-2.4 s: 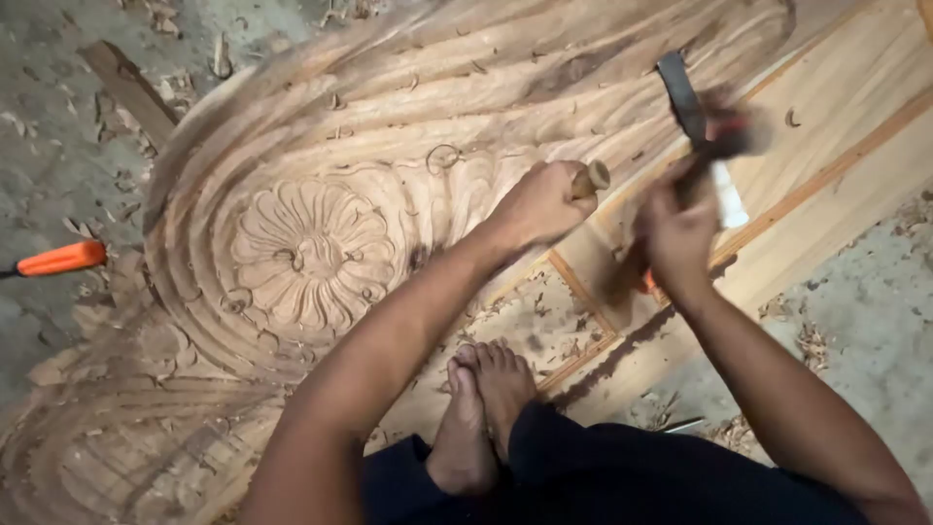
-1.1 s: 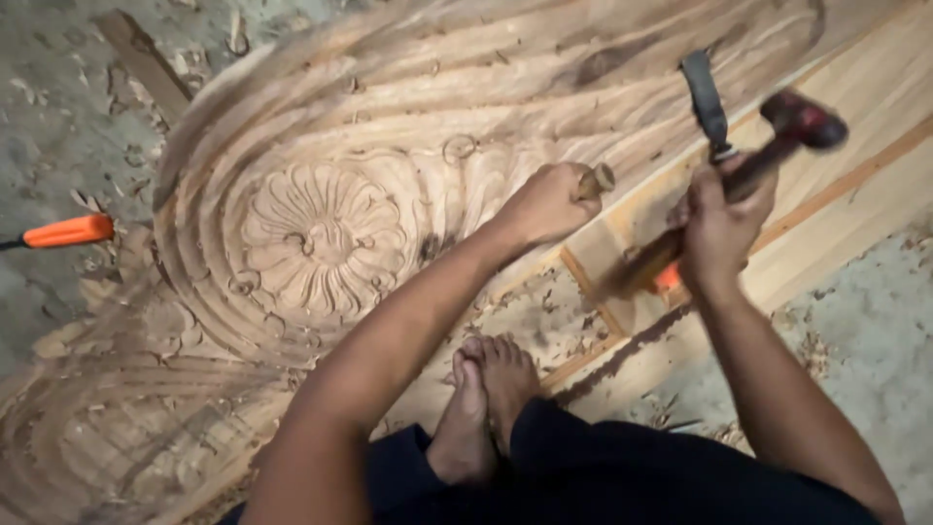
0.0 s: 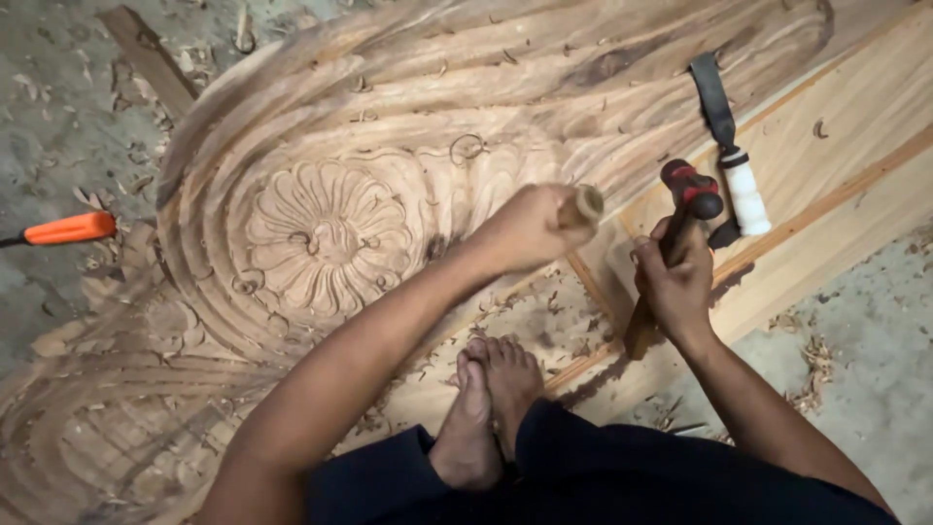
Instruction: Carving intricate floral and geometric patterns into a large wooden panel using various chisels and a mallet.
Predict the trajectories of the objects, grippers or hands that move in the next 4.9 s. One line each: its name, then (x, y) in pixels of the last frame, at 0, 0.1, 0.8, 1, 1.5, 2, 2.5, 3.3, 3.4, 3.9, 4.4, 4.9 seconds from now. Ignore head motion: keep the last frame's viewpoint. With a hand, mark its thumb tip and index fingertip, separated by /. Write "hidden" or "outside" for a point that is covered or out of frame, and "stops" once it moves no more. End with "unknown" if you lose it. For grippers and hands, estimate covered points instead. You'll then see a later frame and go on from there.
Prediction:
red and black ball-peen hammer with wooden handle: (676, 233) (672, 235) (637, 234) (709, 202) (717, 215) (709, 218) (632, 246) (678, 244) (619, 252) (633, 252) (543, 316) (518, 342)
narrow chisel with wooden handle: (566, 219) (562, 200) (578, 209) (574, 197) (573, 201) (572, 217) (574, 231) (572, 237) (568, 239) (540, 240) hidden hidden
left hand: (588, 233)/(591, 227) (594, 212)/(597, 205) (583, 222)/(582, 226) (585, 210)/(584, 214) (600, 208)/(607, 190) (587, 225)/(590, 225) (581, 244)/(572, 240) (580, 249)/(577, 241) (580, 254)/(568, 244) (575, 259)/(566, 264) (353, 487)/(385, 429) (431, 397)/(450, 373)
right hand: (641, 239)/(657, 235) (636, 244)/(652, 238) (613, 245)/(623, 223) (667, 203)/(685, 198) (673, 217)/(695, 211) (662, 224)/(682, 217) (611, 253)/(624, 245) (633, 246)/(634, 252) (598, 264)/(603, 242) (602, 259)/(613, 256) (533, 331)/(534, 294) (417, 415)/(397, 393)

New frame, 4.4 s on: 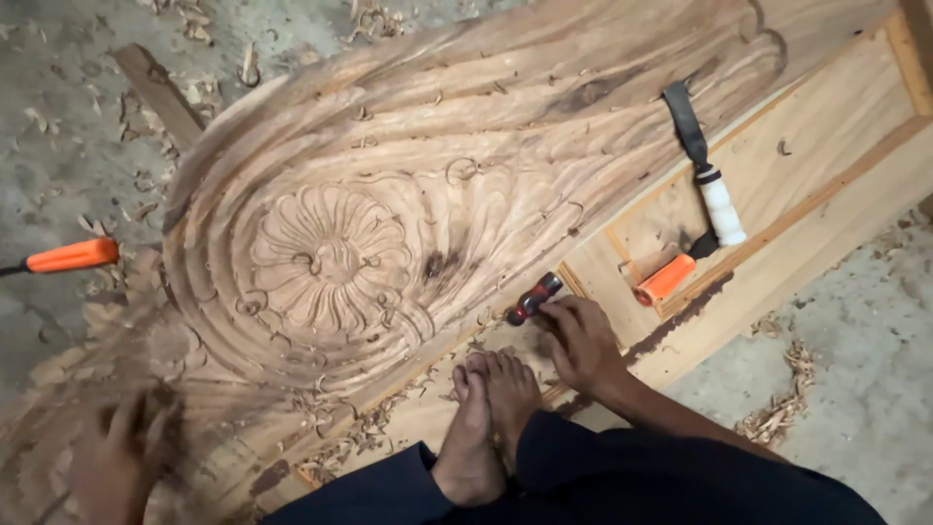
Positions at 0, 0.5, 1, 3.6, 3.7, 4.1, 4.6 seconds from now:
red and black ball-peen hammer with wooden handle: (558, 324) (538, 349) (538, 349) (544, 355) (547, 352) (557, 344) (555, 350)
left hand: (397, 492)/(421, 435) (452, 414)/(468, 389) (469, 360)/(469, 343) unknown
right hand: (549, 340)/(548, 304) (446, 426)/(424, 406) (588, 150)/(588, 68) (527, 365)/(539, 339) (523, 357)/(541, 339) (525, 344)/(547, 331) (555, 369)/(557, 333)

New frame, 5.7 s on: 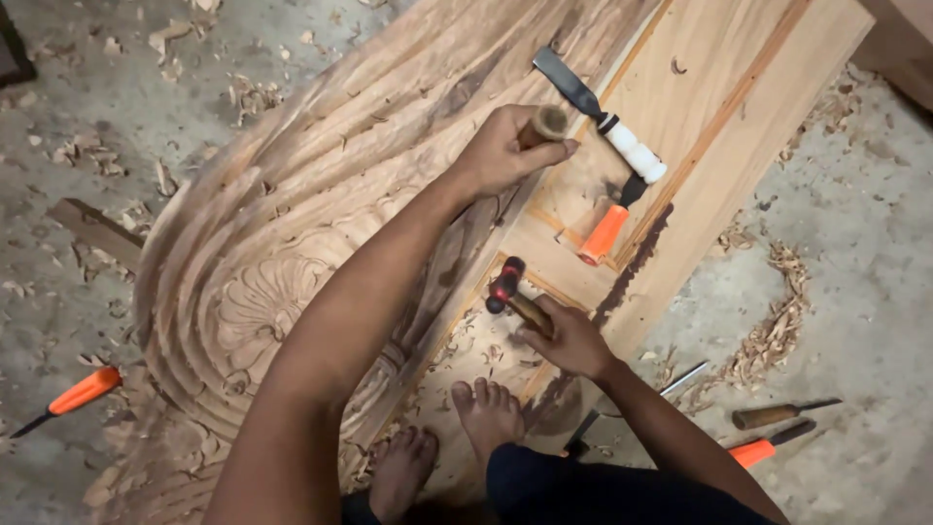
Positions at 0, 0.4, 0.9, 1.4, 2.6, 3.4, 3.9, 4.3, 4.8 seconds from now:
red and black ball-peen hammer with wooden handle: (531, 311) (591, 294) (707, 259) (694, 115) (525, 97) (529, 87) (593, 47) (578, 58) (528, 113)
narrow chisel with wooden handle: (528, 139) (543, 155) (549, 140) (529, 122) (457, 157) (456, 166) (460, 164) (459, 165) (458, 181)
left hand: (569, 151)/(552, 153) (575, 170)/(571, 163) (582, 157)/(574, 154) (553, 129)/(540, 131) (485, 106)/(480, 119) (485, 118)/(481, 130) (488, 117)/(485, 128) (488, 122)/(484, 133) (488, 131)/(482, 140)
right hand: (522, 334)/(534, 317) (566, 315)/(569, 303) (659, 254)/(680, 239) (639, 125)/(656, 115) (542, 97)/(545, 82) (546, 109)/(529, 83) (555, 65)/(558, 49) (555, 63)/(570, 43) (550, 127)/(537, 102)

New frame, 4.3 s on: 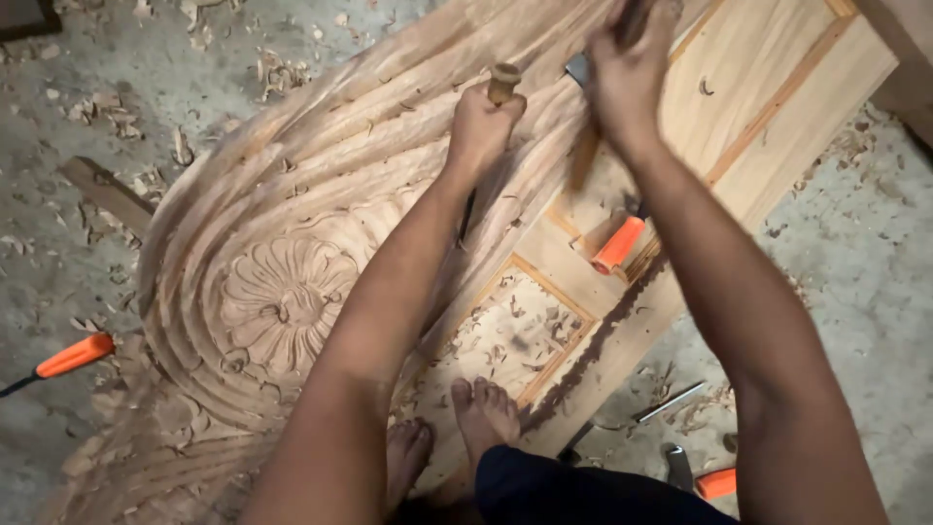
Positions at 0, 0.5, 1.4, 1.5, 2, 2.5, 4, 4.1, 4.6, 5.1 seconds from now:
red and black ball-peen hammer with wooden handle: (620, 44) (561, 97) (632, 37) (602, 64) (575, 125) (658, 85) (649, 133) (575, 173) (638, 126) (669, 139)
narrow chisel with wooden handle: (484, 146) (481, 162) (482, 160) (486, 155) (492, 164) (503, 156) (514, 175) (509, 175) (512, 178) (515, 183)
left hand: (518, 103)/(513, 114) (516, 113)/(510, 122) (517, 124)/(514, 135) (519, 125)/(512, 136) (526, 140)/(518, 151) (528, 146)/(525, 146) (535, 174)/(533, 174) (533, 176)/(530, 176) (536, 179)/(537, 174) (537, 184)/(535, 181)
right hand: (595, 46)/(612, 27) (581, 114)/(570, 87) (590, 69)/(593, 30) (585, 69)/(596, 45) (583, 150)/(578, 113) (609, 114)/(620, 91) (608, 140)/(622, 136) (591, 178)/(598, 168) (597, 163)/(601, 142) (621, 150)/(638, 140)

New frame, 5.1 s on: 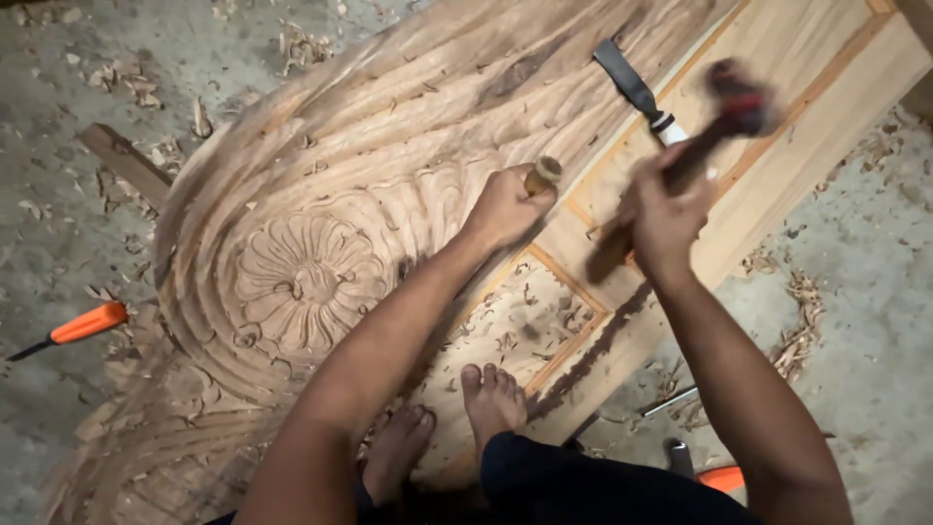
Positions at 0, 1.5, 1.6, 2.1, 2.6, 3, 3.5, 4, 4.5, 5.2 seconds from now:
red and black ball-peen hammer with wooden handle: (688, 160) (669, 165) (581, 209) (626, 210) (652, 228) (602, 262) (590, 272) (559, 322) (555, 323) (585, 267)
narrow chisel with wooden handle: (528, 190) (528, 199) (526, 206) (524, 218) (523, 231) (521, 242) (517, 253) (425, 247) (388, 171) (408, 165)
left hand: (550, 193)/(548, 188) (546, 207)/(546, 204) (549, 210)/(542, 212) (548, 226)/(542, 222) (545, 235)/(543, 232) (545, 250)/(549, 241) (539, 263)/(540, 256) (453, 201)/(448, 207) (379, 102)/(379, 130) (412, 94)/(410, 123)
right hand: (639, 167)/(656, 158) (626, 177)/(642, 169) (597, 216)/(605, 206) (595, 232)/(606, 220) (608, 228)/(623, 224) (596, 258)/(601, 246) (571, 281)/(581, 268) (538, 322)/(546, 315) (530, 323)/(534, 320) (564, 274)/(566, 257)

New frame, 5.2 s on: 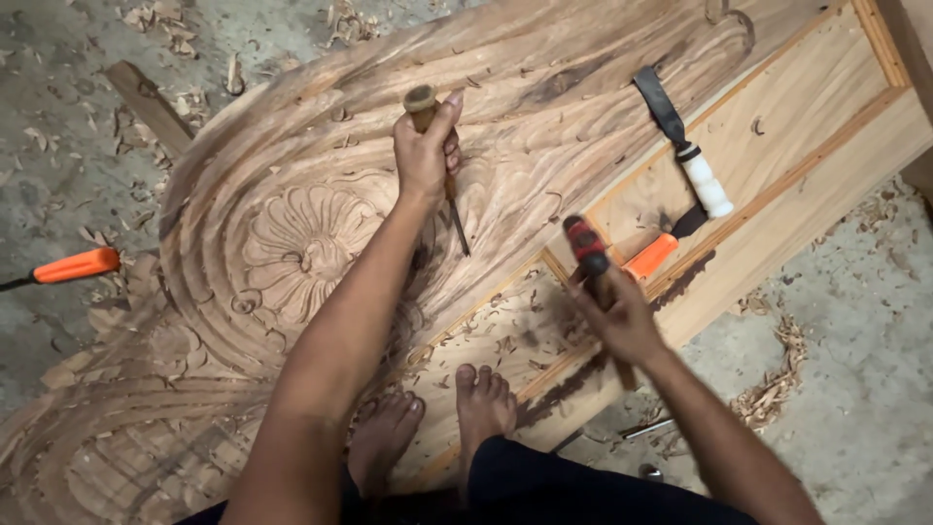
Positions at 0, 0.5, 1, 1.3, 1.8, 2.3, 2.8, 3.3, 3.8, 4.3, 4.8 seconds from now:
red and black ball-peen hammer with wooden handle: (601, 287) (502, 108) (580, 66) (566, 100) (598, 100) (567, 145) (613, 129) (563, 175) (628, 143) (550, 187) (600, 176)
narrow chisel with wooden handle: (442, 168) (447, 179) (461, 179) (466, 190) (479, 186) (479, 190) (489, 188) (490, 188) (495, 189) (492, 189) (498, 198)
left hand: (456, 98)/(449, 126) (476, 121)/(472, 134) (502, 136)/(494, 142) (508, 148)/(503, 151) (519, 154)/(511, 162) (519, 169)/(520, 167) (523, 174)/(515, 176) (522, 186)/(522, 187) (523, 190)/(521, 188) (522, 196)/(514, 199) (519, 207)/(516, 206)
right hand: (579, 292)/(582, 276) (515, 108)/(517, 71) (551, 97)/(551, 81) (564, 119)/(562, 97) (560, 128)/(569, 107) (569, 156)/(571, 139) (563, 151)/(575, 128) (562, 180)/(567, 160) (576, 166)/(586, 153) (555, 199)/(554, 177) (563, 197)/(570, 184)

